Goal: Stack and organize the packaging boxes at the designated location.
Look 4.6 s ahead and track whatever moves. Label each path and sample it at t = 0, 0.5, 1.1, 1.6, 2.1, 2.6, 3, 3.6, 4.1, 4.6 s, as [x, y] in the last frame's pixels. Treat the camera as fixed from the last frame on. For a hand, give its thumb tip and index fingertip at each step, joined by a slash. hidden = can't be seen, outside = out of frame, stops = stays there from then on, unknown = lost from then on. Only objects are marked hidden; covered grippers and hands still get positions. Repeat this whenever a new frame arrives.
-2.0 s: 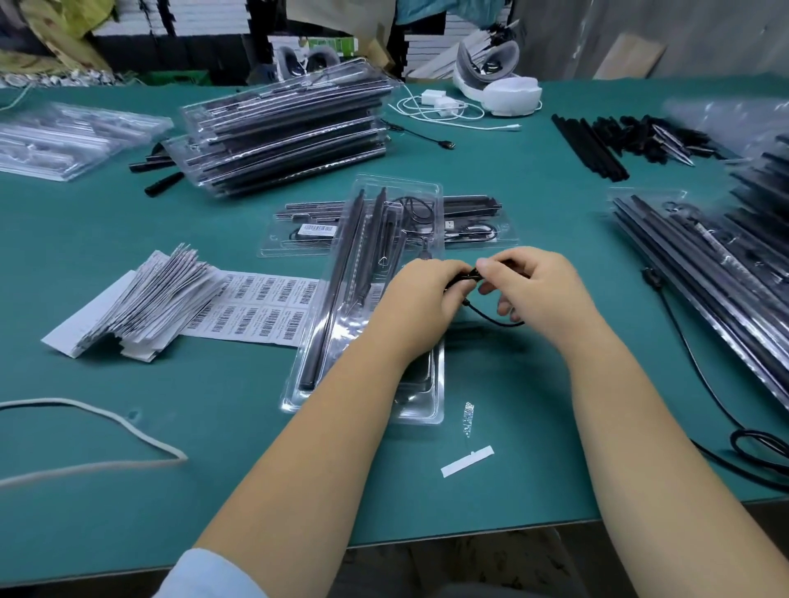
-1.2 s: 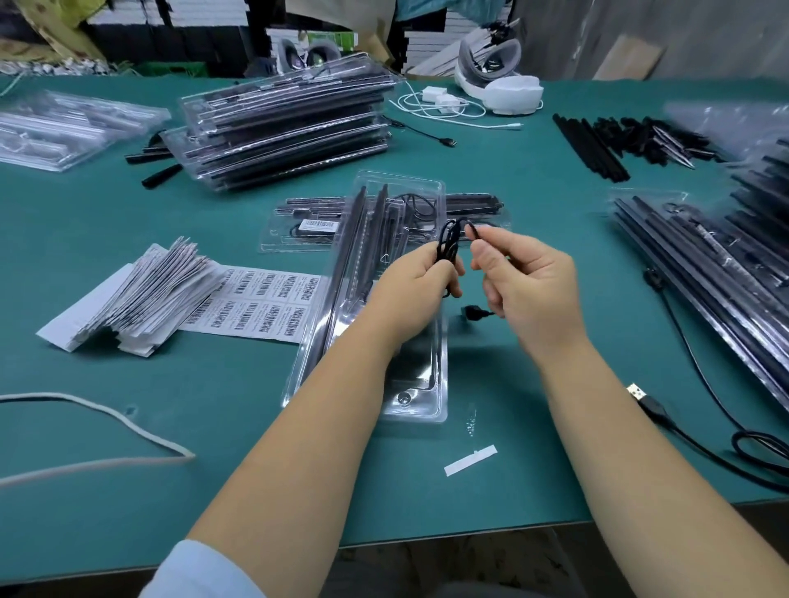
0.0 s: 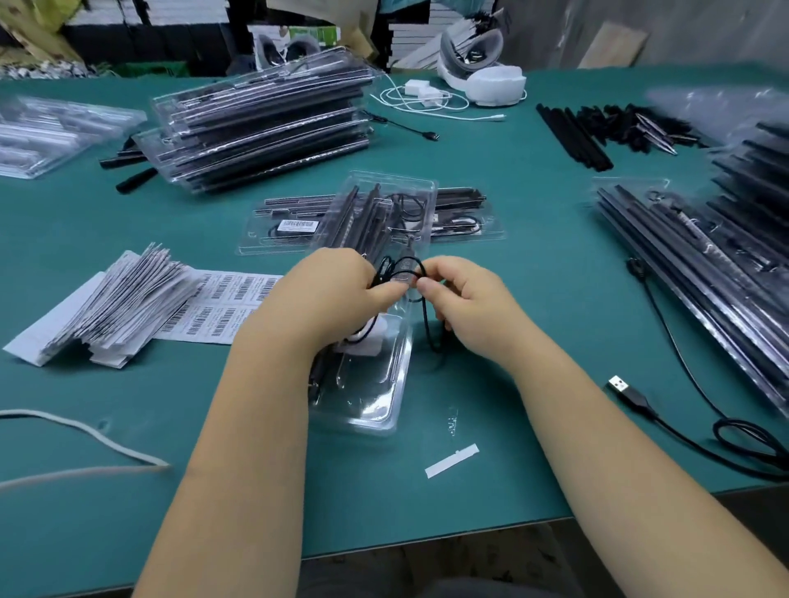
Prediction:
black USB cable bundle: [392, 279] [409, 276] [393, 290] [386, 295] [403, 288] [396, 286] [408, 276] [431, 273] [463, 260] [454, 257]
left hand: [405, 277]/[364, 303] [420, 264]/[405, 290] [396, 222]/[398, 251] [370, 218]/[375, 247] [402, 220]/[402, 239] [407, 229]/[400, 236] [416, 224]/[428, 221] [457, 243]/[440, 211] [453, 278]/[446, 256] [459, 281]/[447, 260]
right hand: [417, 280]/[405, 286] [428, 268]/[419, 260] [406, 296]/[382, 269] [431, 329]/[433, 325] [423, 272]/[428, 271] [399, 279]/[390, 259] [405, 282]/[391, 287] [427, 296]/[416, 304] [448, 259]/[438, 261] [436, 244]/[415, 257]

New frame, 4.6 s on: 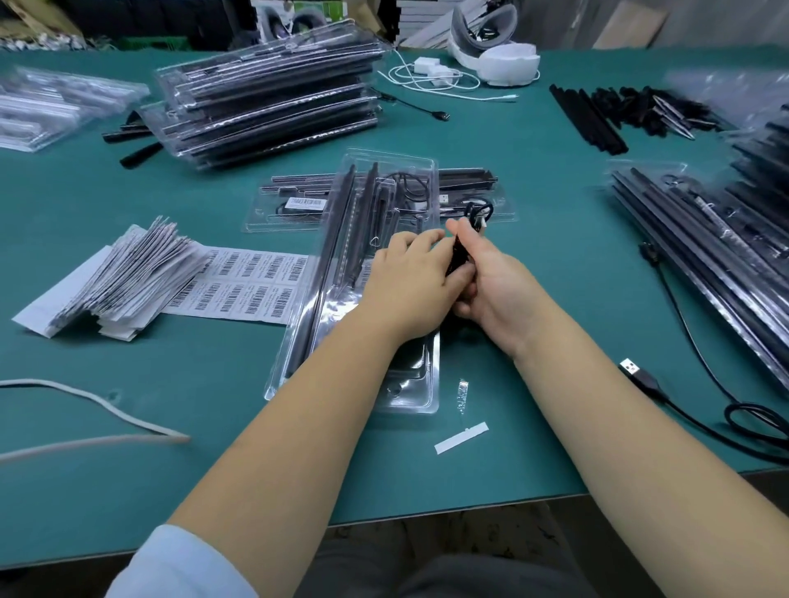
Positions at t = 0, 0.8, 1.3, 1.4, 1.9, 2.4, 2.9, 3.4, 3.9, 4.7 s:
clear plastic blister pack with black rods: [361, 277] [361, 277] [371, 272] [373, 267] [377, 254] [381, 255] [378, 257] [369, 257] stops
black USB cable bundle: [466, 237] [457, 268] [461, 254] [470, 245] [452, 263] [450, 262] [432, 279] [411, 303] [410, 303] [400, 300]
left hand: [470, 261]/[458, 240] [459, 269]/[452, 266] [464, 390]/[441, 284] [464, 407]/[440, 285] [466, 313]/[441, 289] [444, 285]/[429, 272] [476, 320]/[441, 302] [434, 380]/[406, 270] [429, 360]/[396, 263] [421, 361]/[406, 267]
right hand: [448, 222]/[427, 235] [480, 259]/[474, 255] [462, 265]/[484, 283] [470, 251]/[481, 271] [455, 254]/[461, 281] [447, 257]/[457, 289] [432, 291]/[446, 294] [413, 306]/[417, 287] [428, 323]/[413, 297] [401, 344]/[404, 292]

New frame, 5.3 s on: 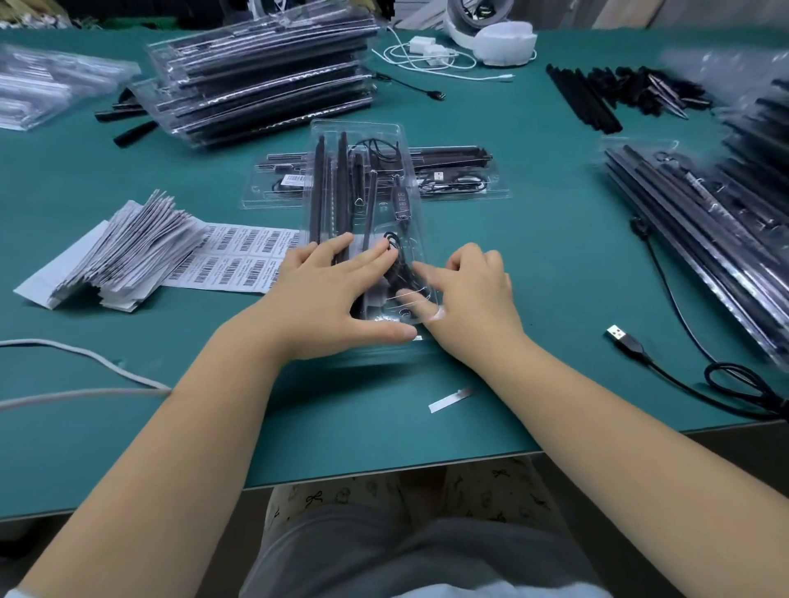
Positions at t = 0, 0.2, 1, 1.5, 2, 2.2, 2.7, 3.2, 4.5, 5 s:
clear plastic blister pack with black rods: [365, 231] [364, 230] [375, 229] [373, 231] [368, 233] [368, 232] [369, 231] [377, 200] [374, 218] [376, 215]
black USB cable bundle: [398, 271] [400, 271] [410, 266] [409, 263] [409, 263] [409, 263] [410, 269] [419, 229] hidden [414, 275]
stack of white paper cards: [126, 252] [126, 252] [126, 252] [126, 252] [171, 242] [201, 237] [202, 239] [208, 237] [213, 247] [213, 247]
barcode sticker sheet: [240, 258] [240, 258] [240, 258] [240, 258] [245, 257] [265, 242] [267, 241] [291, 250] stops
white printed paper card: hidden hidden hidden hidden hidden hidden hidden hidden [436, 233] [487, 231]
left hand: [414, 330]/[403, 240] [421, 326]/[405, 241] [337, 237]/[351, 232] [85, 176]/[37, 176] [239, 230]/[175, 223] [243, 212]/[196, 226] [280, 247]/[200, 213] [290, 268]/[200, 215] [416, 241]/[414, 215] [453, 330]/[425, 269]
right hand: [401, 287]/[408, 264] [398, 296]/[434, 291] [409, 292]/[421, 263] [408, 295]/[418, 265] [408, 295]/[418, 266] [408, 295]/[419, 267] [394, 349]/[396, 259] [398, 278]/[418, 228] [456, 240]/[431, 240] [489, 221]/[501, 214]

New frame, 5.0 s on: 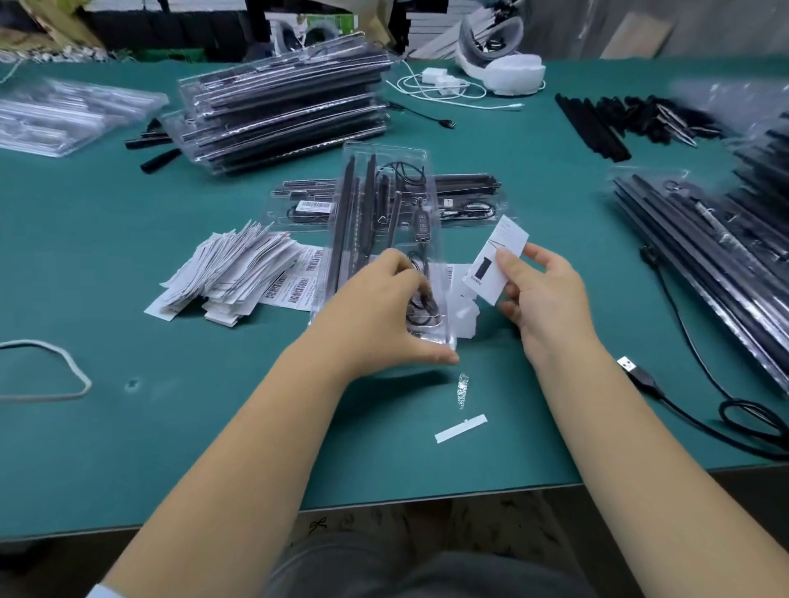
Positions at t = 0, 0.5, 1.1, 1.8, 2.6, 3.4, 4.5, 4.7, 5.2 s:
clear plastic blister pack with black rods: [386, 244] [386, 247] [393, 248] [391, 245] [389, 249] [398, 240] [418, 213] [417, 200] [388, 228]
black USB cable bundle: [423, 302] hidden hidden hidden hidden hidden hidden hidden [385, 254]
white printed paper card: [496, 259] [500, 322] [431, 269] [426, 280] [422, 277] [434, 260] [452, 225] [448, 202] [433, 253]
left hand: [460, 358]/[433, 296] [449, 304]/[409, 308] [446, 298]/[409, 310] [432, 338]/[426, 295] [439, 343]/[430, 299] [451, 328]/[432, 299] [455, 303]/[440, 236] [447, 268]/[437, 227] [387, 249]/[391, 240]
right hand: [497, 249]/[510, 242] [485, 297]/[492, 306] [434, 273]/[431, 265] [433, 317]/[430, 272] [445, 296]/[456, 315] [440, 301]/[453, 331] [467, 271]/[477, 292] [488, 248]/[510, 275] [392, 329]/[434, 317]

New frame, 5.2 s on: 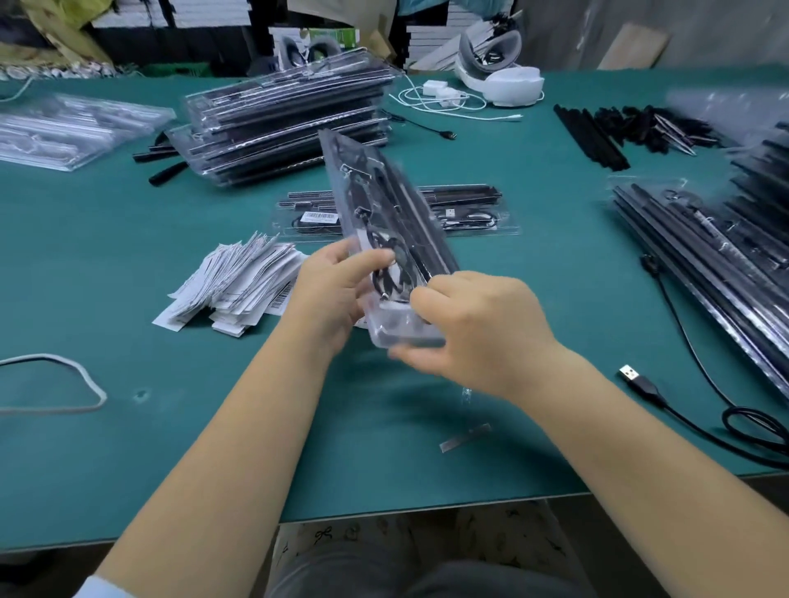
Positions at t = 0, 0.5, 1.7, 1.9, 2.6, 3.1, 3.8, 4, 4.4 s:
clear plastic blister pack with black rods: [392, 240] [461, 252] [468, 310] [455, 321] stops
black USB cable bundle: [390, 266] [425, 299] [428, 347] [424, 361] stops
barcode sticker sheet: [286, 298] [286, 298] [394, 234] [391, 284] [388, 285] [386, 284] [391, 275] stops
white printed paper card: [436, 264] [424, 307] [427, 354] hidden hidden hidden hidden hidden hidden
left hand: [391, 261]/[394, 252] [422, 303]/[434, 267] [373, 240]/[373, 249] [427, 299]/[408, 246] [430, 303]/[418, 258] [436, 300]/[433, 259] [437, 287]/[427, 298] [447, 294]/[430, 294] [460, 313]/[443, 298]
right hand: [397, 340]/[438, 328] [503, 248]/[519, 243] [477, 281]/[505, 258] [501, 273]/[497, 248] [434, 279]/[438, 277] [442, 282]/[440, 282] [439, 309]/[428, 282] [437, 313]/[428, 290] [443, 315]/[435, 294]

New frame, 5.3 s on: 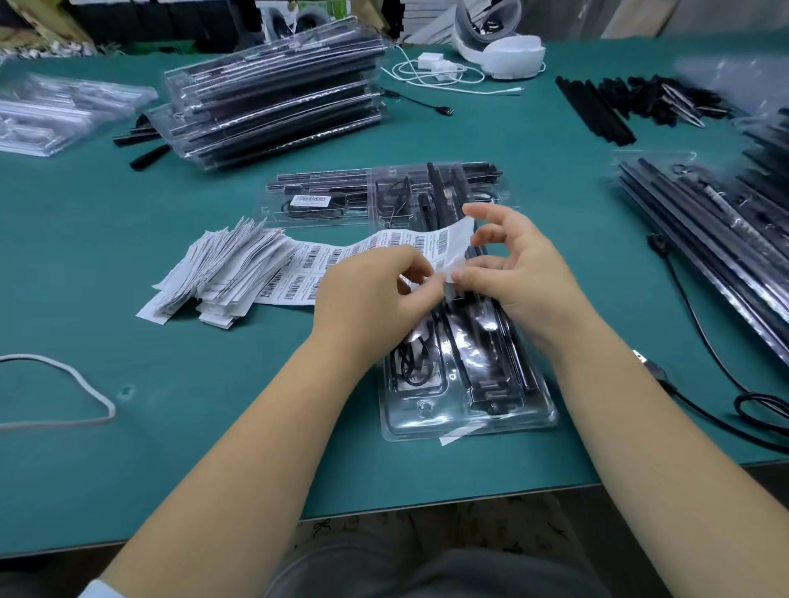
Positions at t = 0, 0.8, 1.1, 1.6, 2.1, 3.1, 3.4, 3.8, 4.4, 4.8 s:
clear plastic blister pack with black rods: [450, 308] [450, 308] [450, 308] [450, 308] [455, 305] [450, 286] [449, 322] [459, 350] stops
black USB cable bundle: [415, 351] [415, 351] [415, 351] [415, 351] [415, 351] [424, 352] [426, 385] [427, 412] stops
barcode sticker sheet: [382, 254] [399, 255] [401, 269] [394, 264] [351, 218] [296, 269] stops
white printed paper card: hidden hidden hidden hidden hidden [429, 369] [430, 399] [432, 428] stops
small barcode sticker: [425, 282] [410, 251] [414, 224] [504, 198] [545, 181] [547, 173] [486, 217] [470, 238] [431, 237] [394, 199]
left hand: [441, 269]/[431, 280] [378, 234]/[389, 245] [383, 218]/[398, 230] [461, 302]/[430, 243] [337, 242]/[303, 173] [387, 232]/[396, 246] [394, 265]/[399, 268] [403, 284]/[367, 290] [419, 236]/[417, 240] [380, 186]/[385, 187]
right hand: [450, 276]/[461, 208] [463, 278]/[449, 218] [475, 227]/[461, 259] [505, 210]/[500, 209] [462, 266]/[539, 189] [492, 262]/[532, 184] [508, 216]/[493, 231] [486, 241]/[485, 252] [443, 255]/[429, 245] [431, 189]/[423, 183]

